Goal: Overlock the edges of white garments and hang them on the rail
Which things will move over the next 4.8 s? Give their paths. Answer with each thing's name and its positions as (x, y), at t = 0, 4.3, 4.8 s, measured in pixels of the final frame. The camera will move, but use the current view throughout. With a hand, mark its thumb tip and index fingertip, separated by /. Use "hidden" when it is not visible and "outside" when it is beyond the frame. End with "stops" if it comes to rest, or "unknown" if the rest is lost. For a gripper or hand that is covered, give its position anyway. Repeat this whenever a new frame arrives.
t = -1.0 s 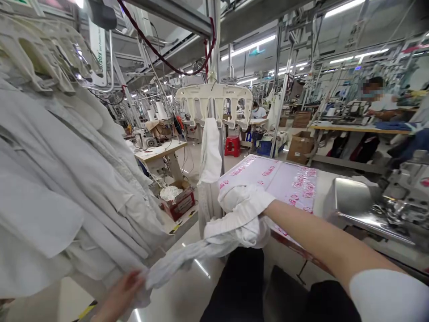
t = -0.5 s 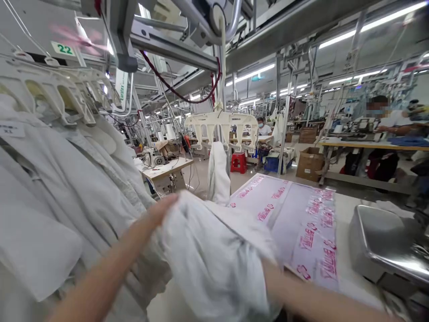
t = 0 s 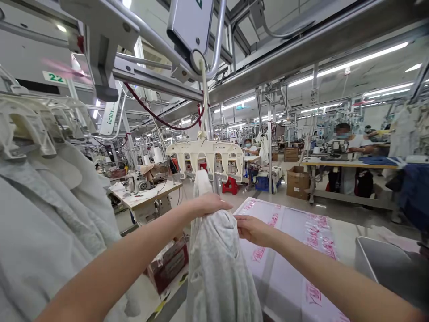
white trousers: (220, 264) (285, 130) (285, 130)
right hand: (233, 223)/(223, 222) outside outside

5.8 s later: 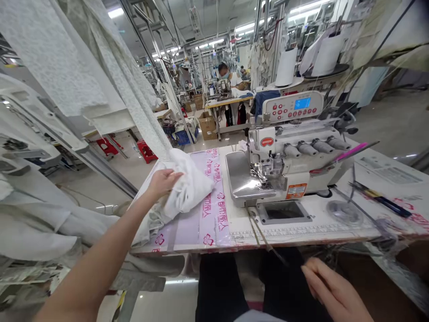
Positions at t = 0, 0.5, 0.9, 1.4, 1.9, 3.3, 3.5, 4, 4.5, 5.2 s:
white trousers with elastic waistband: (178, 188) (178, 251) (189, 232) (179, 216) (192, 209) (213, 206) (214, 208) (214, 210) (218, 210) (216, 219)
left hand: (177, 172)/(172, 182) (183, 213)/(187, 217) (196, 210)/(195, 213) (171, 219)/(182, 215) (229, 163)/(233, 165) unknown

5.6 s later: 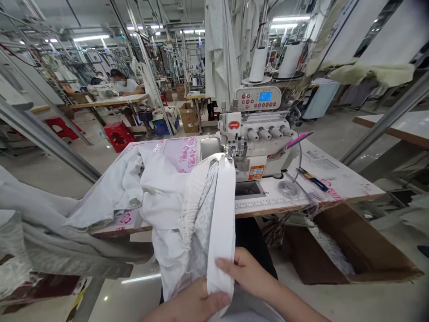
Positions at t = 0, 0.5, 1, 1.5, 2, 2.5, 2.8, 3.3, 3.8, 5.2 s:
white trousers with elastic waistband: (178, 210) (178, 201) (186, 190) (185, 180) (182, 177) (184, 201) (182, 201) (183, 200) (186, 187) (181, 200)
left hand: (225, 296)/(230, 303) (196, 190)/(198, 193) (189, 169)/(185, 180) (193, 143)/(188, 153) (217, 191)/(220, 195) (236, 297)/(231, 305) (238, 299)/(240, 300) (203, 197)/(200, 199) (191, 171)/(192, 179) (224, 287)/(220, 296)
right hand: (217, 263)/(220, 279) (219, 257)/(221, 274) (223, 232)/(228, 249) (226, 194)/(231, 206) (226, 175)/(229, 185) (226, 259)/(230, 270) (222, 257)/(235, 275) (231, 265)/(231, 286) (226, 232)/(235, 255) (221, 238)/(225, 261)

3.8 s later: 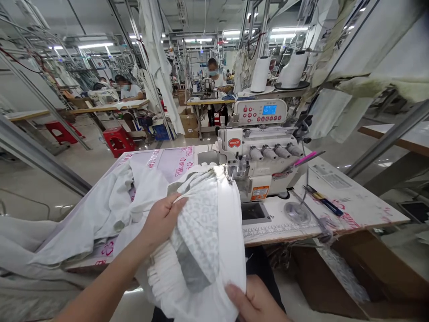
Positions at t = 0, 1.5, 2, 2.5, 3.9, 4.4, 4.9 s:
white trousers with elastic waistband: (178, 219) (172, 236) (169, 225) (173, 219) (171, 232) (173, 230) (175, 224)
left hand: (185, 200)/(186, 207) outside (206, 228)/(200, 209) (188, 200)/(176, 213) unknown
right hand: (227, 285)/(239, 316) (220, 295)/outside (222, 315)/outside unknown

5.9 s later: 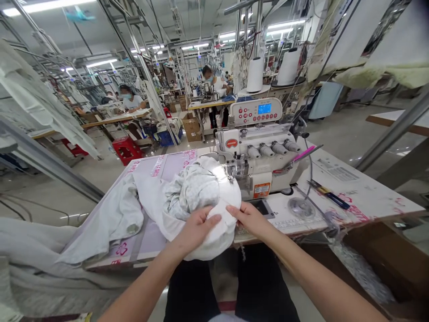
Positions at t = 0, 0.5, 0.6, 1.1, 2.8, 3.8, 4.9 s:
white trousers with elastic waistband: (181, 201) (183, 222) (183, 221) (179, 218) (176, 211) (184, 234) (186, 211)
left hand: (224, 227)/(224, 235) outside outside (200, 218)/(193, 208) (224, 283)/(224, 288) unknown
right hand: (227, 208)/(230, 215) (231, 275)/(237, 291) (232, 264)/(236, 278) (225, 269)/(235, 294) (226, 222)/(233, 239) (234, 318)/outside (229, 244)/(241, 264)

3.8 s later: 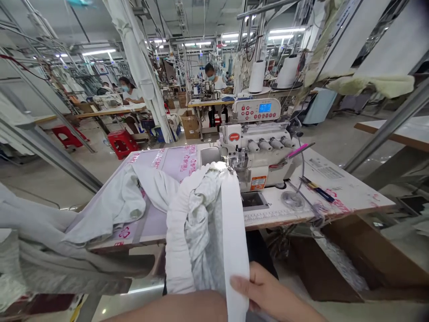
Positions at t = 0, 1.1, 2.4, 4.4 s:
white trousers with elastic waistband: (188, 215) (190, 195) (189, 213) (156, 176)
right hand: (232, 280)/(242, 306) (228, 224)/(237, 242) (228, 278)/(224, 295) unknown

